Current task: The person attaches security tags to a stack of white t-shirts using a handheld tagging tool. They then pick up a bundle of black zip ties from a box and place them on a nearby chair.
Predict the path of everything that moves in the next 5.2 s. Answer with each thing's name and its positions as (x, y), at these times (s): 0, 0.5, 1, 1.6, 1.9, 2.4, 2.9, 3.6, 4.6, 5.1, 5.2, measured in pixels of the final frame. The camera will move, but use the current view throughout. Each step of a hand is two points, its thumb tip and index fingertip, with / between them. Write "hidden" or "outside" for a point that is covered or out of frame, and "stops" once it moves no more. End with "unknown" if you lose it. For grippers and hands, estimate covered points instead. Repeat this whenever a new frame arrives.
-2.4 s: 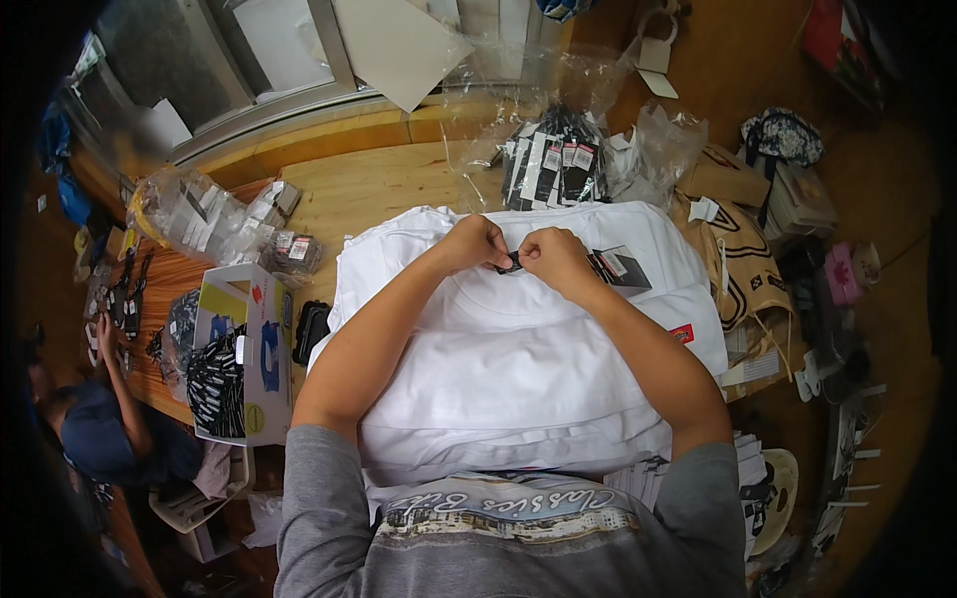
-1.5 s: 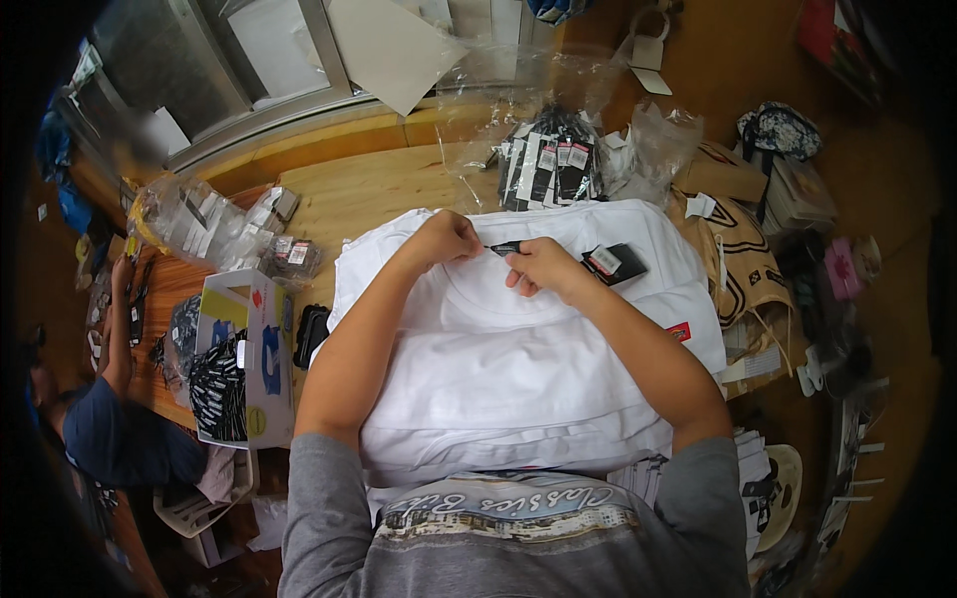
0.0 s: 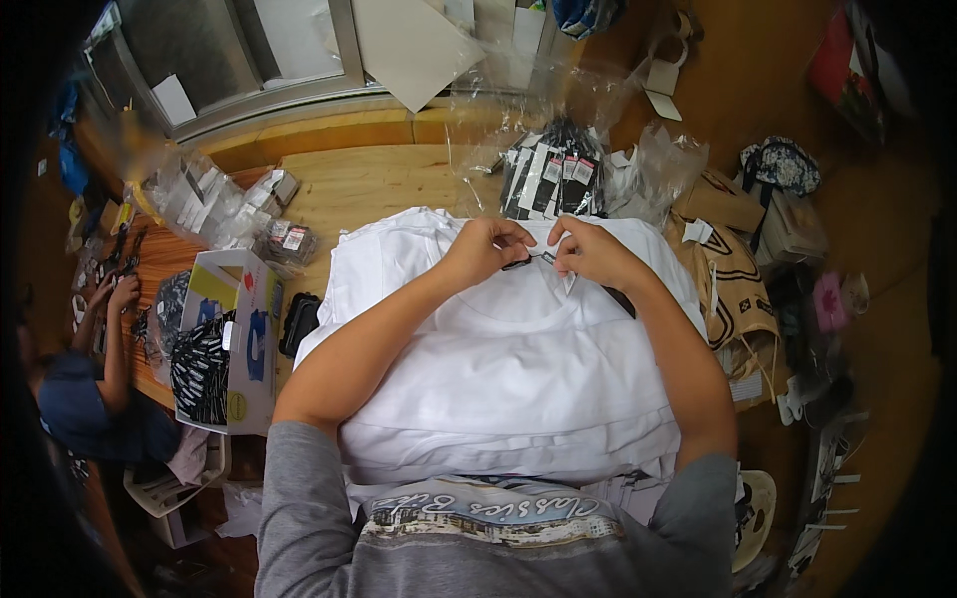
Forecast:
black and white hang tag set: (598, 289) (587, 293) (581, 298) (574, 295) (558, 302) (558, 302) hidden hidden hidden hidden hidden
black and white hang tag set: hidden hidden hidden hidden hidden hidden hidden hidden (348, 233) (642, 272) (660, 270)
white t-shirt: (516, 306) (516, 306) (516, 306) (516, 306) (516, 306) (497, 295) (500, 368) stops
left hand: (520, 253)/(526, 243) (530, 256)/(529, 236) (532, 260)/(532, 234) (536, 185)/(543, 198) (443, 216)/(442, 197) (335, 253)/(333, 234) (298, 386)/(305, 370) (209, 306)/(222, 295) (330, 148)/(332, 155) (500, 263)/(505, 262) (512, 261)/(519, 257)
right hand: (563, 262)/(551, 251) (552, 266)/(549, 256) (547, 272)/(542, 261) (531, 273)/(529, 265) (631, 209)/(633, 214) (658, 221)/(668, 207) (708, 389)/(700, 387) (731, 356)/(732, 326) (385, 228)/(376, 153) (620, 271)/(607, 262) (611, 265)/(598, 249)

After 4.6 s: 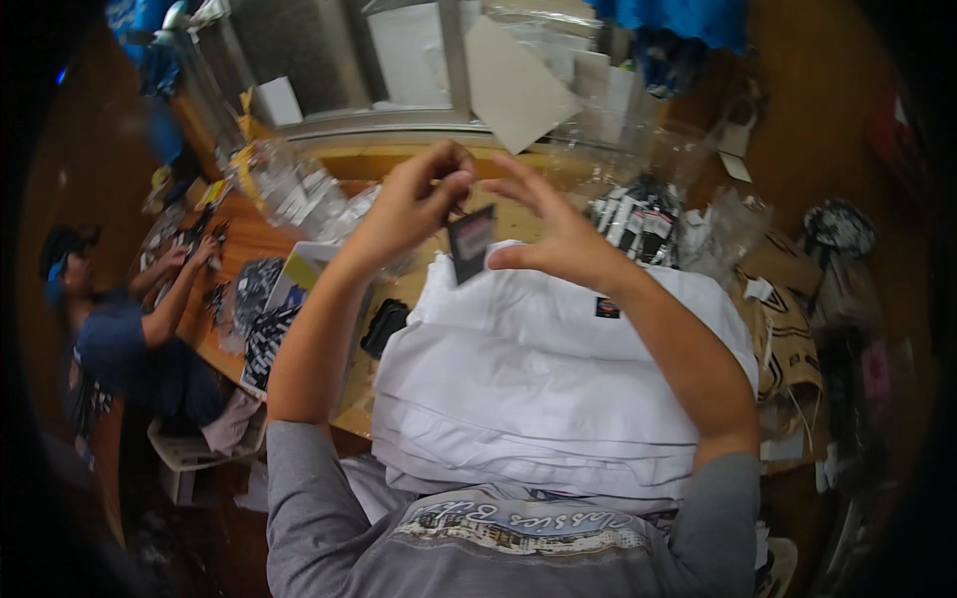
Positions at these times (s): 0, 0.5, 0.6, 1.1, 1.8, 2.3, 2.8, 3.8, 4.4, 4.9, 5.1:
black and white hang tag set: (471, 244) (706, 323) (722, 323) (719, 325) (722, 327) (712, 324) (708, 323) (714, 327) (689, 324) (661, 328) (660, 329)
left hand: (467, 171)/(466, 177) (583, 299)/(588, 299) (593, 299)/(600, 297) (630, 282)/(631, 280) (604, 319)/(598, 308) (594, 296)/(594, 291) (598, 294)/(598, 290) (566, 274)/(565, 275) (600, 255)/(602, 254) (617, 297)/(617, 296) (613, 299)/(613, 298)
right hand: (505, 244)/(503, 182) (687, 320)/(676, 311) (679, 315)/(669, 299) (628, 293)/(628, 290) (652, 283)/(651, 277) (625, 288)/(627, 287) (615, 295)/(616, 295) (635, 291)/(634, 300) (641, 308)/(639, 301) (632, 309)/(630, 302) (633, 311)/(630, 303)

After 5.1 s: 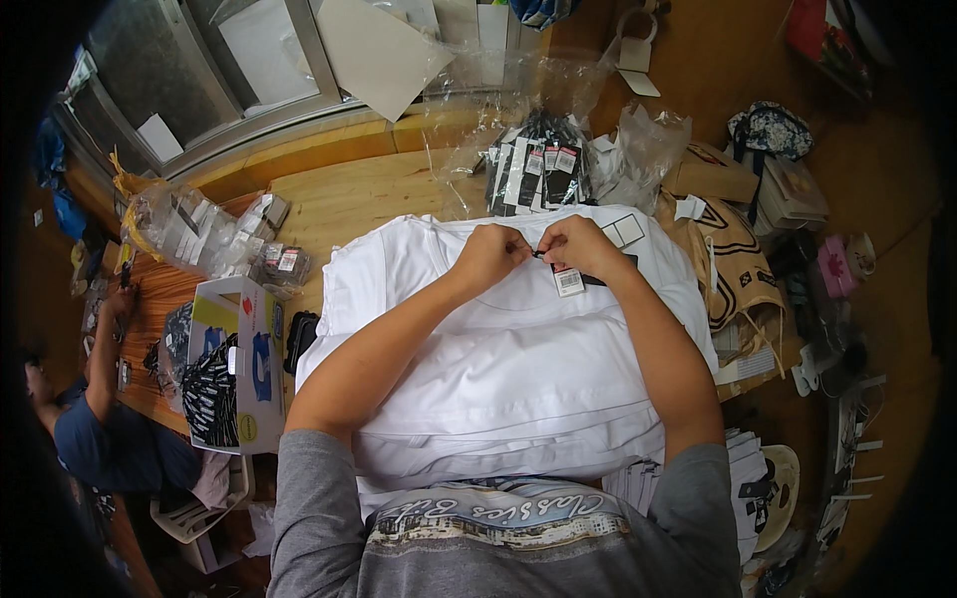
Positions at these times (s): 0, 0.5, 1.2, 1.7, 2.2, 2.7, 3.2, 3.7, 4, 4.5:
black and white hang tag set: (583, 274) (582, 277) (550, 284) (552, 285) (555, 277) (555, 280) (545, 288) (554, 280) (552, 284) (549, 295)
left hand: (523, 254)/(523, 252) (526, 261)/(521, 251) (528, 179)/(525, 191) (511, 171)/(523, 185) (512, 249)/(510, 244) (506, 246)/(508, 249) (512, 175)/(527, 187) (510, 192)/(511, 203) (512, 258)/(511, 262) (508, 272)/(512, 277)
right hand: (549, 261)/(544, 253) (546, 265)/(539, 257) (525, 264)/(523, 257) (524, 258)/(521, 253) (535, 248)/(528, 239) (539, 255)/(533, 249) (523, 260)/(523, 254) (529, 247)/(523, 240) (537, 252)/(529, 246) (538, 263)/(527, 258)

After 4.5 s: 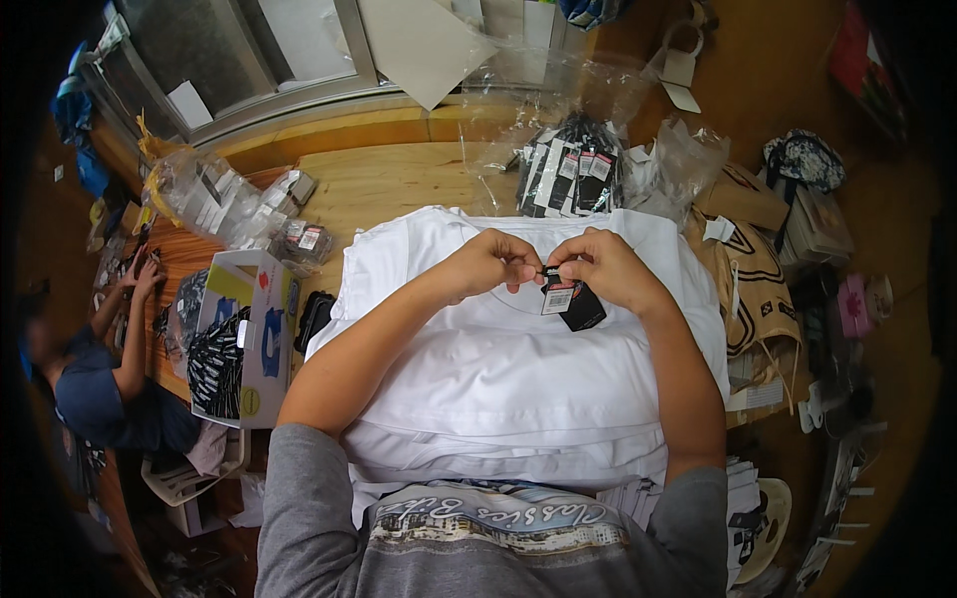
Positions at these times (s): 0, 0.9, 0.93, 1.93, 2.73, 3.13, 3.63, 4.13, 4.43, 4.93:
black and white hang tag set: (571, 302) (574, 303) (574, 302) (584, 294) (633, 274) (633, 274) hidden hidden hidden hidden
white t-shirt: (519, 302) (519, 302) (519, 302) (519, 302) (525, 293) (529, 287) (522, 371) (558, 370) hidden hidden
stack of white t-shirts: (508, 448) (508, 448) (508, 448) (508, 448) (508, 448) (508, 448) (508, 448) (562, 436) (602, 431) (615, 414)
left hand: (533, 275)/(536, 280) (538, 268)/(529, 274) (537, 268)/(528, 274) (507, 228)/(509, 199) (358, 251)/(355, 237) (352, 218)/(346, 201) (310, 391)/(307, 373) (638, 437)/(697, 380) (628, 369)/(644, 320) (608, 327)/(609, 272)
right hand: (564, 269)/(553, 263) (566, 274)/(558, 267) (566, 273)/(558, 266) (584, 245)/(572, 232) (672, 243)/(676, 235) (679, 241)/(686, 224) (725, 390)/(722, 387) (738, 399)/(733, 392) (704, 259)/(664, 249) (684, 448)/(675, 395)

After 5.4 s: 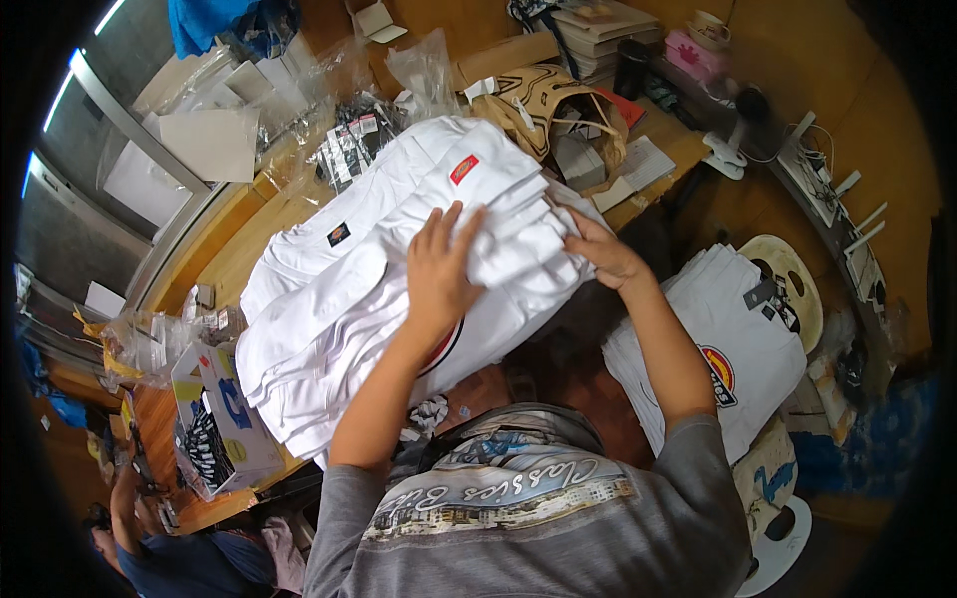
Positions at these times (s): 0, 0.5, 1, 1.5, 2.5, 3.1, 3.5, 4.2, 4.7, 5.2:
black and white hang tag set: hidden hidden hidden hidden hidden hidden hidden (199, 383) (194, 316) (436, 177)
stack of white t-shirts: (426, 299) (394, 353) (559, 413) (737, 442) (747, 355) (526, 251) stops
left hand: (475, 277)/(479, 208) (544, 414)/(542, 393) (363, 468)/(375, 447) (593, 369)/(573, 332) (659, 306)/(654, 289) (520, 448)/(503, 423) (239, 479)/(236, 473) (176, 385)/(178, 387) (165, 302)/(170, 305) (325, 246)/(330, 245)
right hand: (561, 247)/(543, 212) (530, 274)/(540, 218) (729, 457)/(746, 378) (826, 486)/(832, 452) (718, 446)/(738, 446) (749, 297)/(751, 281) (580, 274)/(568, 269) (413, 236)/(390, 235) (231, 310)/(171, 279) (426, 177)/(381, 170)

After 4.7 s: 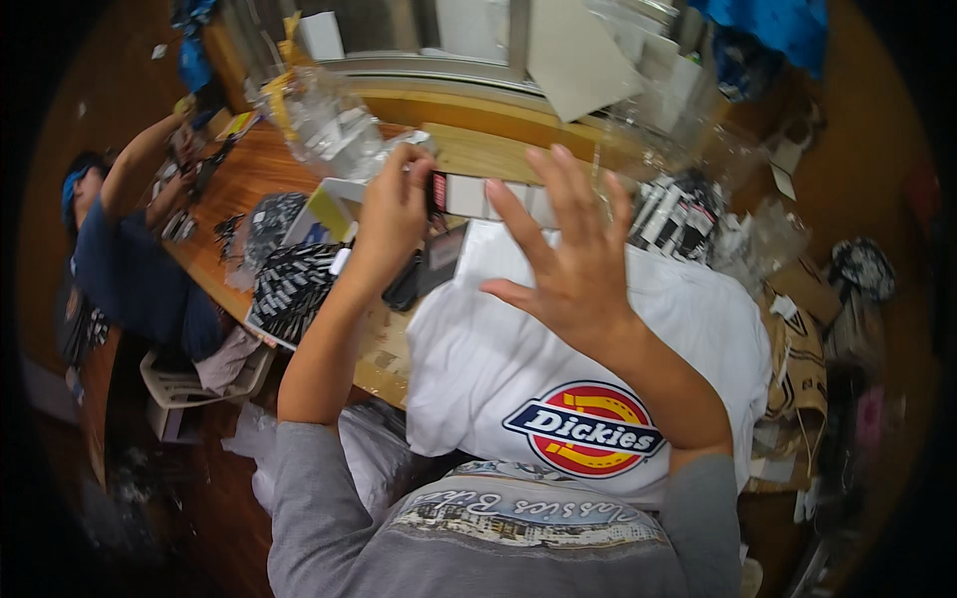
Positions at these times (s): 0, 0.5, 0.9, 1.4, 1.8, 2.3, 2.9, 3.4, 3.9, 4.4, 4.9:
black and white hang tag set: (452, 224) (724, 364) (718, 367) (719, 366) (717, 367) (721, 365) (718, 366) (718, 365) (703, 367) (699, 374) (673, 371)
left hand: (427, 161)/(426, 166) (610, 302)/(611, 304) (597, 298)/(603, 289) (596, 291)/(597, 289) (598, 286)/(599, 283) (595, 287)/(597, 280) (597, 283)/(598, 280) (590, 282)/(592, 278) (598, 284)/(602, 281) (587, 281)/(592, 277) (590, 240)/(594, 229)
right hand: (507, 281)/(500, 190) (720, 357)/(703, 305) (655, 380)/(662, 379) (684, 381)/(679, 372) (656, 371)/(662, 370) (656, 330)/(658, 329) (639, 287)/(640, 287) (623, 291)/(626, 289) (615, 296)/(612, 303) (618, 288)/(621, 300) (680, 304)/(678, 295)

